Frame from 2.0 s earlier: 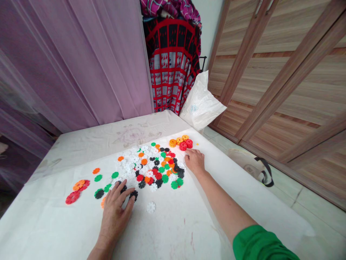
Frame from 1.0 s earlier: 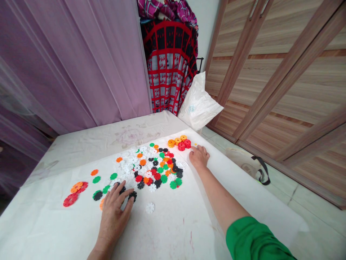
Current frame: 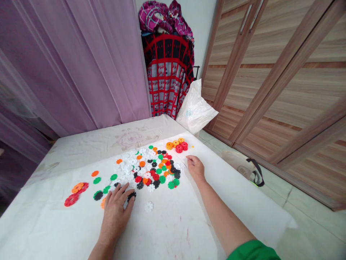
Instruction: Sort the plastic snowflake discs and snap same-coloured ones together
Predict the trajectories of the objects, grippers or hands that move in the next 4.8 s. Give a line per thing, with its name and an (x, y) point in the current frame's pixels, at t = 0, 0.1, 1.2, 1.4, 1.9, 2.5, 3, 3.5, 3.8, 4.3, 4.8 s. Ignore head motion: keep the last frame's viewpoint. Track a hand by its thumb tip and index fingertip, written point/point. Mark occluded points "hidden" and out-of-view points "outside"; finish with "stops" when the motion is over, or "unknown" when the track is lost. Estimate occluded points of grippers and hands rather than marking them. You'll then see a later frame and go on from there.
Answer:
white plastic lattice piece: (181, 164) (180, 162) (163, 176) (163, 177) (163, 176) (156, 175) hidden hidden hidden hidden hidden
left hand: (131, 196)/(134, 191) (132, 196)/(135, 191) (139, 209)/(142, 199) (147, 213)/(146, 198) (144, 205)/(133, 191) (145, 195)/(134, 180) (133, 192)/(124, 183) (141, 195)/(142, 188) (130, 194)/(133, 186) (126, 199)/(132, 193) (136, 191)/(135, 181)
right hand: (190, 160)/(186, 157) (187, 162)/(184, 159) (172, 175)/(167, 173) (171, 175)/(167, 173) (173, 173)/(169, 171) (158, 163)/(154, 160) (154, 176)/(149, 173) (157, 176)/(152, 178) (161, 173)/(157, 175) (159, 179)/(153, 180) (159, 185)/(152, 185)

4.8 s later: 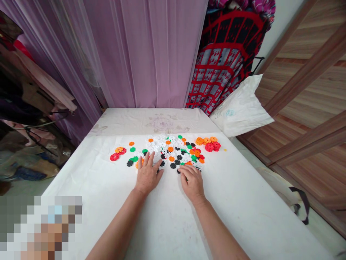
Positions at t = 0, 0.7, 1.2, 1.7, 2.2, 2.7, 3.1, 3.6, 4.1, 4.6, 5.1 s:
orange plastic wheel disc: (138, 165) (138, 165) (138, 165) (140, 165) (140, 163) (140, 163) (144, 158) stops
left hand: (161, 169)/(161, 161) (158, 173)/(160, 170) (131, 164)/(135, 160) (134, 165)/(138, 162) (139, 171)/(135, 159) (134, 171)/(134, 168) (141, 171)/(141, 166) (144, 166)/(143, 161) (167, 177)/(166, 170) (159, 178)/(159, 175) (156, 176)/(158, 175)
right hand: (183, 172)/(176, 170) (184, 171)/(178, 169) (183, 172)/(177, 170) (185, 173)/(179, 171) (185, 172)/(179, 170) (184, 172)/(178, 170) (184, 172)/(178, 170) (195, 166)/(191, 163) (198, 165)/(195, 162) (194, 166)/(191, 163) (191, 168)/(187, 166)

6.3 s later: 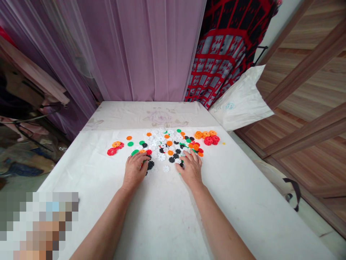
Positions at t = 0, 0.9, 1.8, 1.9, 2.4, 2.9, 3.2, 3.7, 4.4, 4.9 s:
right hand: (178, 162)/(179, 159) (167, 170)/(166, 165) (163, 170)/(162, 166) (157, 172)/(159, 169) (153, 172)/(154, 169) (153, 172)/(155, 168) (153, 172)/(155, 169) (155, 170)/(154, 170) (171, 165)/(170, 165) (171, 167)/(170, 165)

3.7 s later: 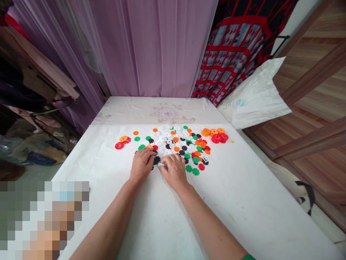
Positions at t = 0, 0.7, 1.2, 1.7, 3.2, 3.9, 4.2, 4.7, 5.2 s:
left hand: (152, 156)/(156, 155) (152, 156)/(156, 154) (152, 156)/(156, 155) (152, 156)/(156, 155) (161, 154)/(161, 150) (166, 157)/(166, 151) (172, 165)/(172, 158) stops
right hand: (161, 166)/(160, 165) (176, 161)/(175, 161) (177, 163)/(176, 161) (174, 168)/(171, 161) (197, 151)/(196, 150) (201, 148)/(201, 147) stops

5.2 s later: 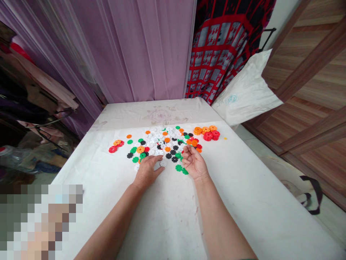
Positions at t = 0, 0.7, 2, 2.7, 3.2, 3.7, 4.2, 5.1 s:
left hand: (163, 167)/(164, 158) (152, 155)/(150, 151) (162, 166)/(164, 162) (165, 167)/(165, 161) (163, 165)/(163, 158) (131, 164)/(132, 165) (138, 170)/(138, 165) (161, 166)/(162, 161)

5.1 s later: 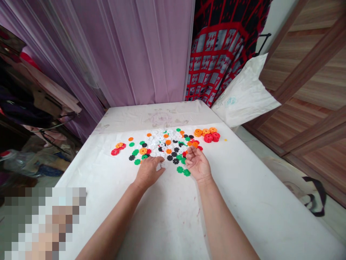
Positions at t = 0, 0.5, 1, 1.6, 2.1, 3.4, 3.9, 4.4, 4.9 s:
left hand: (162, 168)/(164, 162) (154, 165)/(154, 162) (147, 169)/(148, 160) (139, 156)/(139, 153) (141, 156)/(139, 152) (163, 168)/(164, 160) (168, 170)/(169, 160) (167, 169)/(168, 162) (165, 168)/(167, 163)

